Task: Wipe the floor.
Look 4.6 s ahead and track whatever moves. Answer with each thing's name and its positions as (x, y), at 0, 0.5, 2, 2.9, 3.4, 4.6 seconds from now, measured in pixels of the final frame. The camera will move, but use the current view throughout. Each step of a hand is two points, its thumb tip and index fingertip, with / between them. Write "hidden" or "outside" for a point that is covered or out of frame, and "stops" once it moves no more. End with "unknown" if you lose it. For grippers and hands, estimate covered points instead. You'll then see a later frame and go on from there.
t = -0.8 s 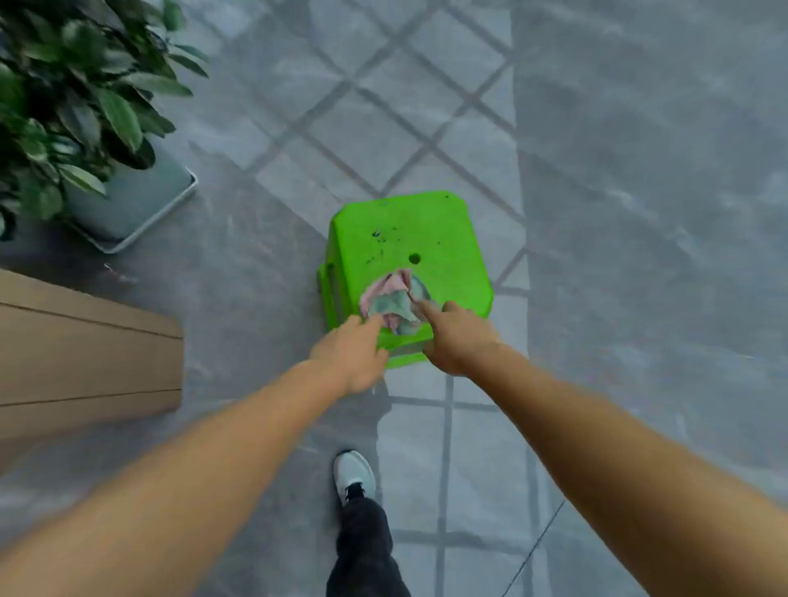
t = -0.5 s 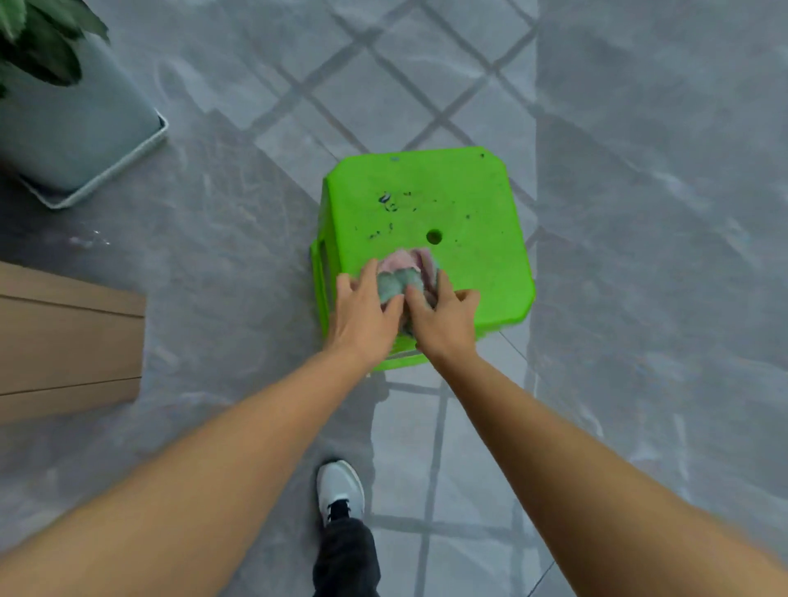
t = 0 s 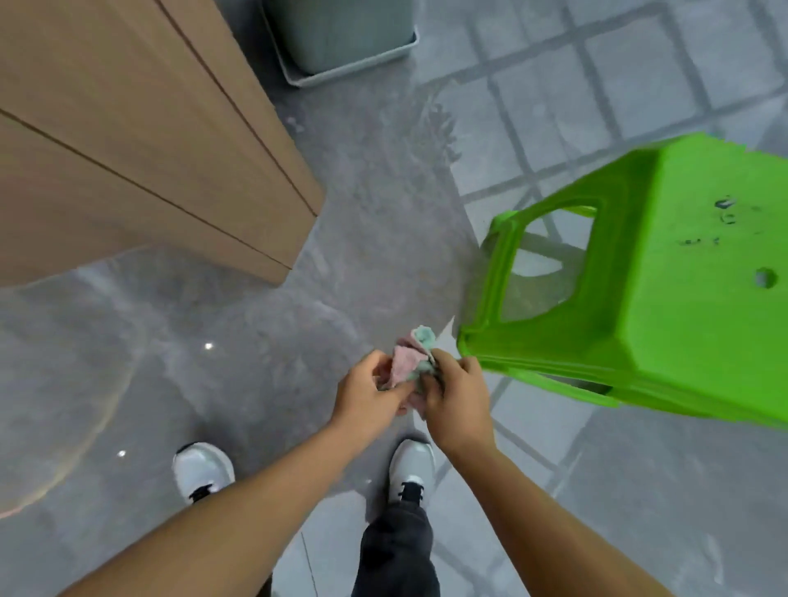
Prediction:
pink and green rag: (414, 363) (313, 329) (324, 238) (277, 313) (151, 264) (121, 274)
left hand: (413, 388)/(402, 377) (322, 343)/(311, 340) (294, 337)/(245, 319) (233, 344)/(201, 344) (223, 348)/(189, 351) (226, 350)/(193, 353)
right hand: (431, 378)/(424, 356) (320, 343)/(328, 326) (322, 255)/(323, 225) (278, 348)/(270, 309) (146, 294)/(141, 257) (120, 310)/(103, 275)

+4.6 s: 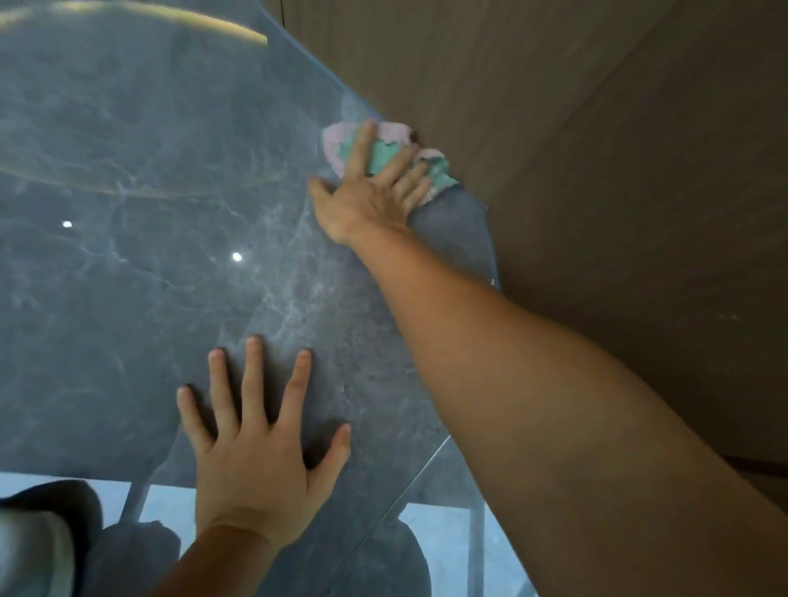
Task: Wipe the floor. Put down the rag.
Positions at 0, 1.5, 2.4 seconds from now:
pink and green rag: (387, 159) (502, 578) hidden
left hand: (338, 428)/(295, 357) (491, 550)/(441, 500) unknown
right hand: (316, 182)/(370, 131) outside/(474, 555) unknown

